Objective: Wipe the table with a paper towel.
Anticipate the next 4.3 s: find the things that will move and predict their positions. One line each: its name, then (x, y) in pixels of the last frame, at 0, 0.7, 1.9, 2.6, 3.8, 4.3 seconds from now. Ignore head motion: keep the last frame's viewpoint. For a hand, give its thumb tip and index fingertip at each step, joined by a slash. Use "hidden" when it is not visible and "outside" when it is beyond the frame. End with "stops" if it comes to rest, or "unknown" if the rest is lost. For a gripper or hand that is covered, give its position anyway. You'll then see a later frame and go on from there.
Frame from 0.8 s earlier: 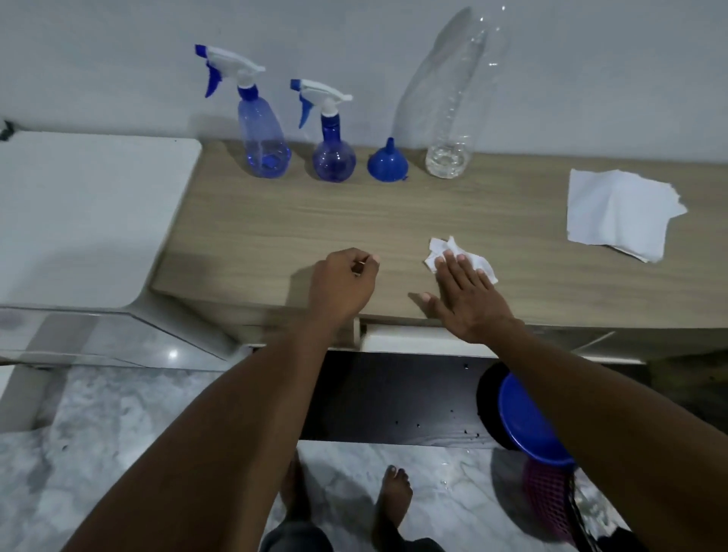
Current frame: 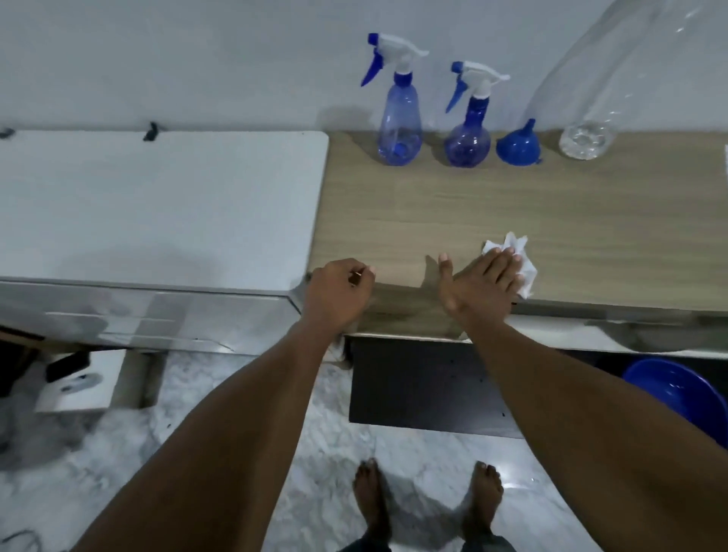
crumpled white paper towel: (513, 259) (372, 259) (700, 280) outside outside outside
left hand: (372, 266)/(371, 277) (334, 275)/(340, 289) (606, 275)/(587, 289) outside outside outside
right hand: (445, 258)/(500, 254) (362, 309)/(361, 268) (706, 274)/(705, 265) outside outside outside

